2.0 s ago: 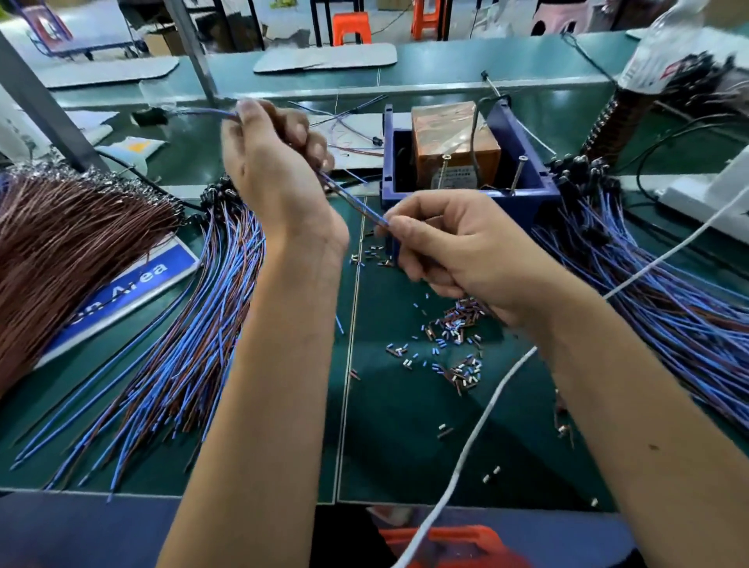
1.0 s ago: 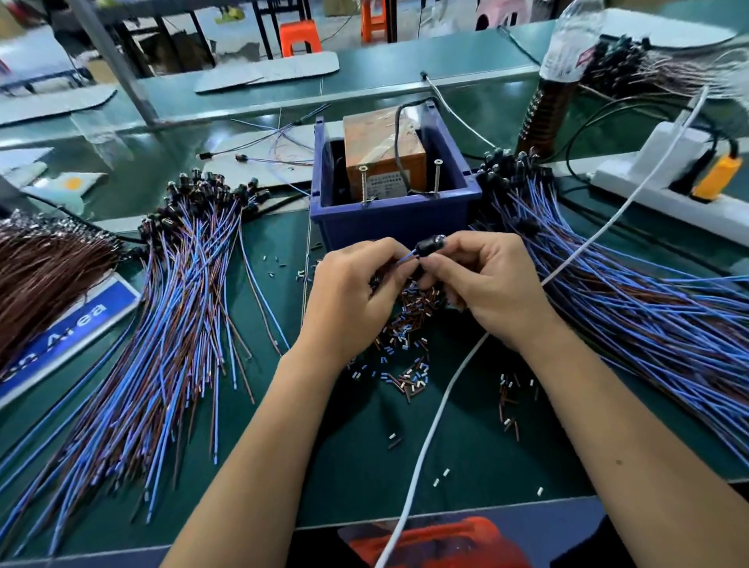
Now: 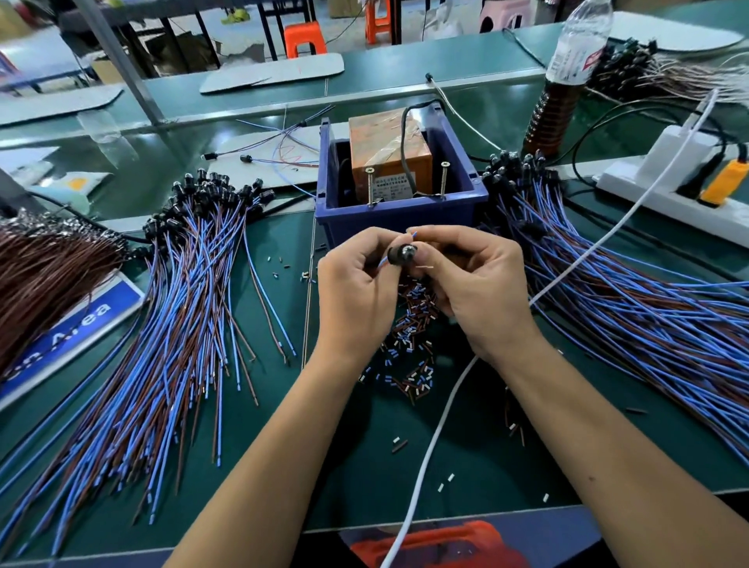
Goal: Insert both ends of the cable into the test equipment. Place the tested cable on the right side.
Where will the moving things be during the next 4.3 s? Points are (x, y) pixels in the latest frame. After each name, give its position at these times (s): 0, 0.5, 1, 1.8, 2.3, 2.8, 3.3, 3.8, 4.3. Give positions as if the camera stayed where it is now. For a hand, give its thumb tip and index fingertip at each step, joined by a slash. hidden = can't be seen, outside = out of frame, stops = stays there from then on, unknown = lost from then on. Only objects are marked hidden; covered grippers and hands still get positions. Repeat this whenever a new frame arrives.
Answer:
blue and brown cable with black lamp socket: (386, 260) (354, 255) (369, 258) (336, 253) (338, 254) (339, 259) (537, 246) (704, 282) (583, 214)
left hand: (400, 243)/(411, 252) (363, 222)/(375, 233) (372, 222)/(385, 236) (347, 212)/(353, 206) (350, 217)/(360, 210) (355, 221)/(362, 213) (577, 250)/(570, 252) (653, 246)/(683, 234) (563, 168)/(562, 193)
right hand: (415, 249)/(412, 236) (392, 268)/(387, 252) (400, 257)/(399, 250) (470, 197)/(461, 191) (461, 192)/(453, 187) (462, 198)/(455, 187) (651, 216)/(663, 193) outside (643, 248)/(642, 241)

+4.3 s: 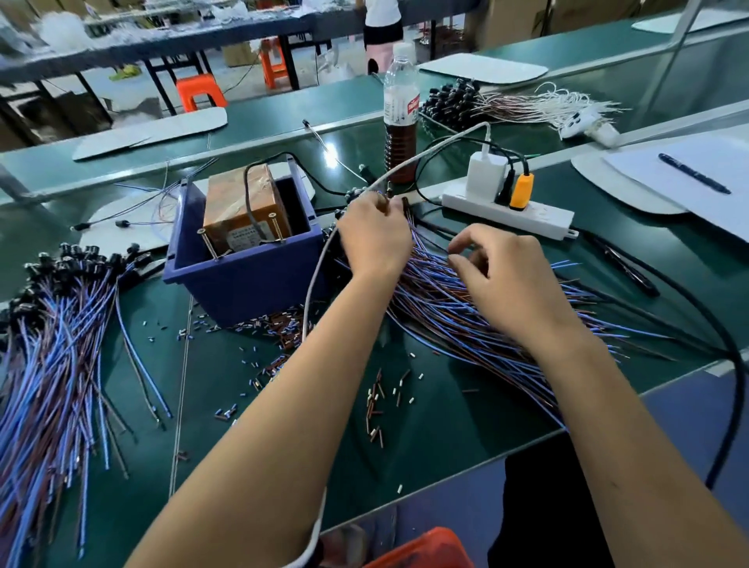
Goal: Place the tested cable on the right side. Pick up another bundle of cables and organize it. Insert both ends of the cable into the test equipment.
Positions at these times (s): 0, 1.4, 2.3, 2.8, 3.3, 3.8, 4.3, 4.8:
blue and brown cable with black lamp socket: hidden hidden (49, 270) (113, 220) (156, 306) (236, 327) (233, 323) (238, 321)
left hand: (390, 200)/(395, 220) (98, 335)/(65, 336) (84, 292)/(76, 292) (53, 289)/(98, 269) (60, 298)/(64, 302) (252, 309)/(244, 302) (227, 305)/(227, 311) (227, 307)/(232, 311)
right hand: (450, 257)/(450, 251) (138, 368)/(148, 350) (56, 251)/(34, 279) (8, 150)/(36, 188) (208, 296)/(209, 298) (254, 307)/(249, 302) (271, 296)/(266, 297) (268, 295)/(267, 300)

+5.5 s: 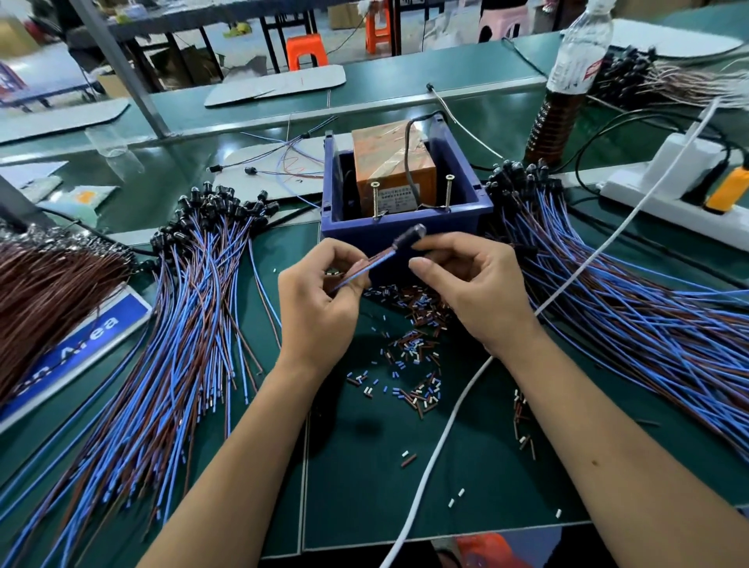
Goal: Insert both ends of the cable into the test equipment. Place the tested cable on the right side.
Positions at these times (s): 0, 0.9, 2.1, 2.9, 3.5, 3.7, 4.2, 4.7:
blue and brown cable with black lamp socket: (357, 273) (359, 285) (371, 315) outside (633, 214) (603, 237) hidden hidden
left hand: (359, 268)/(366, 272) (363, 238)/(369, 252) (345, 240)/(354, 225) (703, 264)/(724, 254) (572, 165)/(583, 159) (567, 185)/(570, 195) (568, 218)/(561, 243) (224, 268)/(195, 261)
right hand: (414, 262)/(414, 250) (432, 229)/(427, 239) (478, 211)/(466, 204) outside (709, 229)/(701, 273) (665, 265)/(683, 287) (607, 273)/(622, 279) (287, 326)/(299, 322)

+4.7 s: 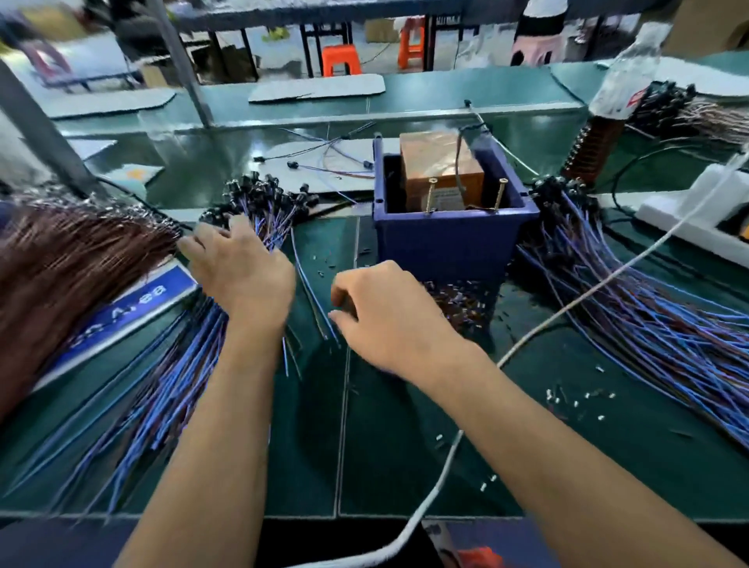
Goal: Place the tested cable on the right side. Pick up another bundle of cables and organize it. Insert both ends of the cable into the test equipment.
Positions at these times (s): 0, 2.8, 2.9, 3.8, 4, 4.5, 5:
blue and brown cable with black lamp socket: hidden (357, 257) (426, 274) (434, 262) (442, 278) (447, 285) (446, 276)
right hand: (330, 307)/(341, 305) (477, 245)/(471, 256) (475, 253)/(470, 263) (479, 257)/(472, 278) (476, 268)/(468, 272) (478, 276)/(474, 265) (473, 273)/(481, 266)

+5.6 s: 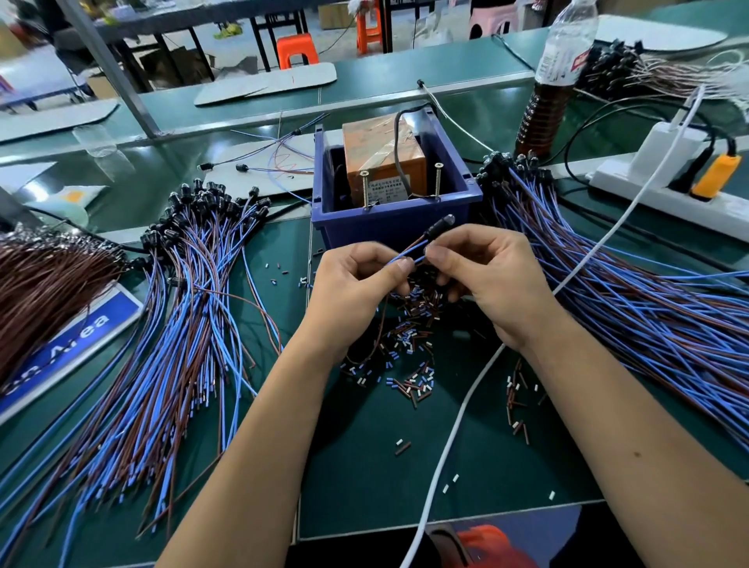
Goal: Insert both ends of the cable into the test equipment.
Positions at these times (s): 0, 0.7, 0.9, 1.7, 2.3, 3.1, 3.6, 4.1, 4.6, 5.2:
blue and brown cable with black lamp socket: (396, 263) (371, 254) (363, 274) (364, 274) (375, 259) (383, 284) (408, 273) (396, 276) (378, 280) (382, 279)
left hand: (410, 265)/(410, 276) (388, 233)/(399, 240) (344, 222)/(344, 220) (333, 216)/(346, 213) (405, 235)/(408, 253) (404, 239)/(403, 258) (384, 234)/(379, 209) (378, 220)/(387, 225) (333, 215)/(336, 204) (351, 205)/(359, 216)
right hand: (427, 254)/(429, 255) (437, 229)/(435, 234) (455, 219)/(457, 217) (456, 214)/(444, 205) (407, 249)/(406, 260) (400, 257)/(413, 268) (460, 214)/(460, 215) (462, 203)/(455, 196) (457, 205)/(450, 198) (454, 205)/(447, 197)

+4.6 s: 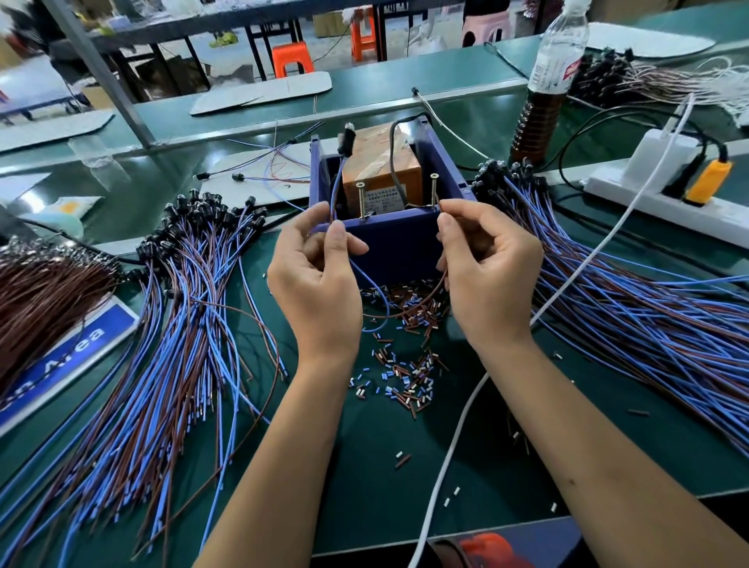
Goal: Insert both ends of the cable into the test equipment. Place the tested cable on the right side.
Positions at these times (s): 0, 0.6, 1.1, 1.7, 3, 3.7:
blue and brown cable with black lamp socket: (374, 290) (379, 290) (377, 288) (388, 293) (614, 222) hidden
left hand: (329, 226)/(332, 215) (347, 216)/(355, 227) (346, 217)/(355, 227) (345, 212)/(349, 233) (553, 171)/(583, 178) (479, 269)/(461, 299)
right hand: (453, 215)/(446, 207) (449, 215)/(443, 207) (453, 217)/(444, 209) (468, 219)/(464, 209) (677, 254)/(666, 279) (494, 288)/(511, 291)

